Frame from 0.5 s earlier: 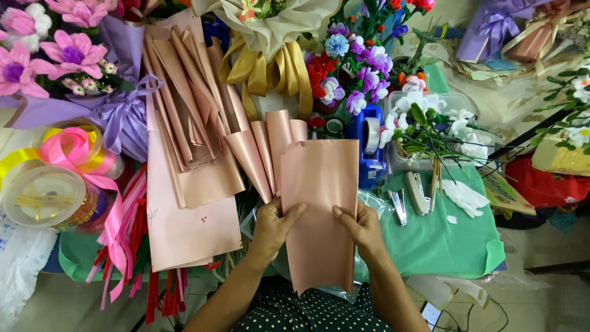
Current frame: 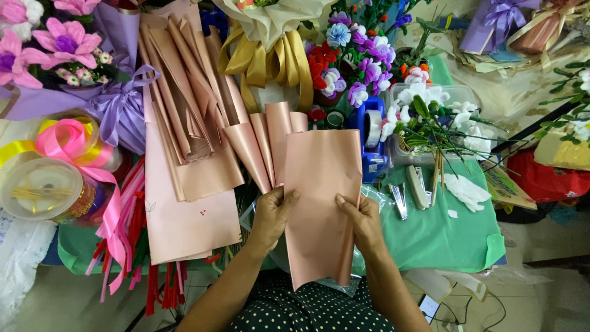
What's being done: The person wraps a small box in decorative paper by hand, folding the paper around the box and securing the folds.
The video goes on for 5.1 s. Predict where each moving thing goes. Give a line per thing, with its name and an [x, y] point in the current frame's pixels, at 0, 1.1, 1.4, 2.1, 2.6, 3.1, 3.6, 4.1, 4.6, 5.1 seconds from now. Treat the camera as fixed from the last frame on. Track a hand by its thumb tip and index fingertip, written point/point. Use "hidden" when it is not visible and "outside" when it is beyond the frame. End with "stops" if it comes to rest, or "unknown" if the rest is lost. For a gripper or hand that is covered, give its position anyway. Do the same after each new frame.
rose-gold wrapping paper sheet: [321, 207] [323, 184] [322, 185] [303, 201] [298, 206] [282, 214] [281, 202] [273, 197] [270, 199] [264, 192]
left hand: [297, 193]/[294, 206] [307, 169]/[295, 189] [310, 170]/[293, 187] [284, 183]/[273, 201] [277, 184]/[269, 204] [259, 202]/[256, 215] [256, 189]/[252, 202] [250, 183]/[242, 199] [248, 187]/[239, 202] [301, 209]/[303, 194]
right hand: [336, 198]/[333, 201] [337, 174]/[335, 176] [338, 174]/[335, 179] [326, 190]/[325, 192] [321, 191]/[322, 197] [305, 201]/[312, 197] [300, 208]/[302, 191] [293, 214]/[293, 190] [291, 217]/[290, 191] [292, 215]/[288, 191]

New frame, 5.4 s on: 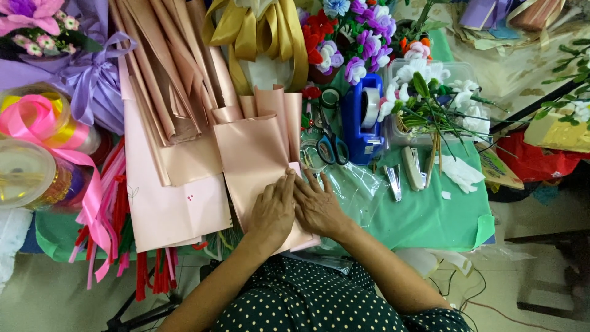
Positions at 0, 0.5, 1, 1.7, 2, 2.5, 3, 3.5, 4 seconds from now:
yellow utility knife: hidden [317, 170] [319, 169] [336, 185] [356, 191] [351, 252] [345, 256] [343, 256] [337, 258]
left hand: [292, 206]/[294, 171] [302, 216]/[293, 175] [305, 216]/[292, 187] [308, 221]/[291, 183] [307, 224]/[289, 184] [306, 223]/[289, 184] [308, 224]/[290, 184] [309, 225]/[290, 183] [310, 229]/[290, 182]
right hand: [291, 205]/[286, 179] [297, 226]/[304, 185] [312, 193]/[318, 175] [361, 203]/[349, 188] [375, 205]/[365, 194] [360, 266]/[354, 250] [352, 267]/[349, 251] [350, 268]/[348, 251] [344, 273]/[343, 252]

